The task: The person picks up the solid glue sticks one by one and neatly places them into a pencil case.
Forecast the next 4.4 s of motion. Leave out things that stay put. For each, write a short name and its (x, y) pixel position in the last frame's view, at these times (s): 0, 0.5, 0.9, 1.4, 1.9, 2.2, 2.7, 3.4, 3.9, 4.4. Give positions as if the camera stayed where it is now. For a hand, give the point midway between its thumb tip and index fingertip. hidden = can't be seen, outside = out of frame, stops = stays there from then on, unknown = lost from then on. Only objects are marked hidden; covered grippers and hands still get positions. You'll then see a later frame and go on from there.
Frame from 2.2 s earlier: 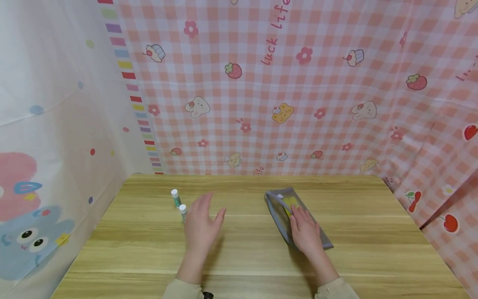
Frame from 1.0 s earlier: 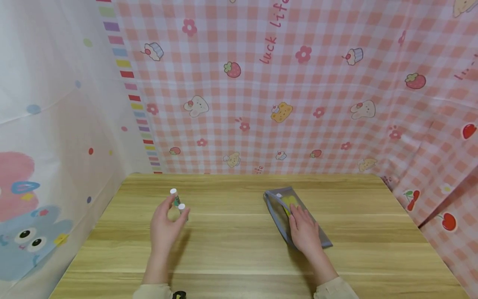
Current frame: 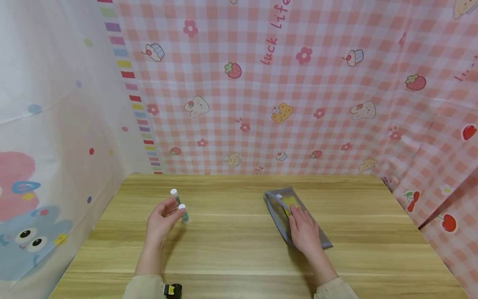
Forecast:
green and white glue stick: (184, 213) (184, 213) (184, 214) (184, 214) (184, 215) (186, 216) (189, 215) (204, 215) (219, 214) (231, 214)
left hand: (182, 202) (184, 205) (186, 207) (186, 209) (187, 210) (188, 209) (192, 208) (206, 208) (220, 207) (231, 206)

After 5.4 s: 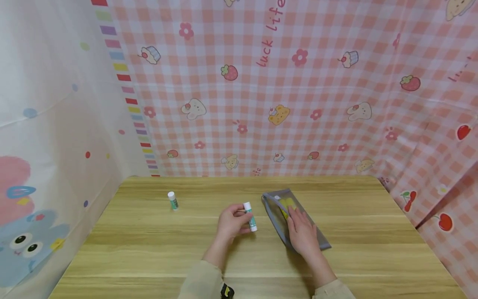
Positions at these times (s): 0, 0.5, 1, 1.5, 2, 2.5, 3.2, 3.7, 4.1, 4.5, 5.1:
green and white glue stick: (250, 217) (260, 219) (269, 220) (271, 218) (274, 218) (280, 219) stops
left hand: (249, 209) (258, 211) (266, 212) (268, 210) (272, 210) (273, 210) (274, 211) (274, 213) (271, 214) (261, 211) (243, 206)

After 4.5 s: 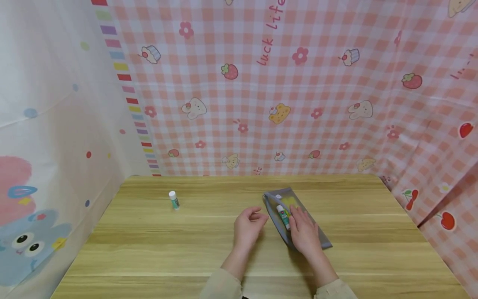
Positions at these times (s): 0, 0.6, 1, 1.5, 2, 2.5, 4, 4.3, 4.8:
left hand: (262, 210) (244, 205) (231, 203) (214, 202) (201, 202) (190, 198) (175, 195) stops

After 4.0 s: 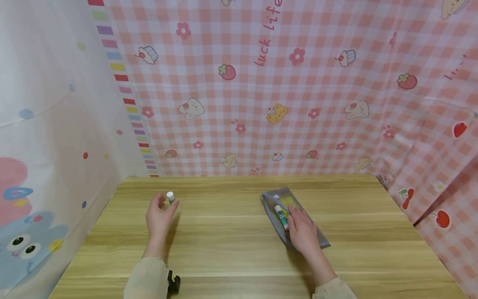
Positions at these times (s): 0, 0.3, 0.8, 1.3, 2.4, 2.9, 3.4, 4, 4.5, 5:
green and white glue stick: (172, 200) (172, 200) (172, 200) (172, 201) (173, 201) (177, 201) (181, 200) (190, 202) (198, 204) (209, 205)
left hand: (173, 195) (173, 195) (174, 195) (175, 195) (175, 197) (178, 195) (182, 194) (190, 195) (199, 197) (209, 198)

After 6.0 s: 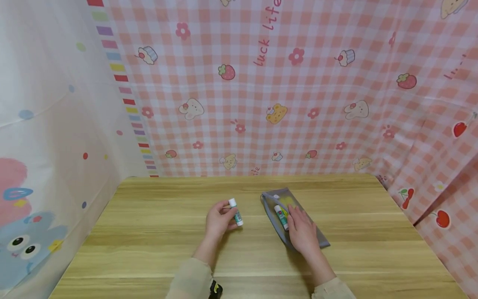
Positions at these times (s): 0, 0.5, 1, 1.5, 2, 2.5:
green and white glue stick: (236, 212) (253, 216) (263, 217) (270, 218) (274, 219) hidden
left hand: (234, 204) (250, 207) (260, 208) (267, 210) (271, 211) unknown

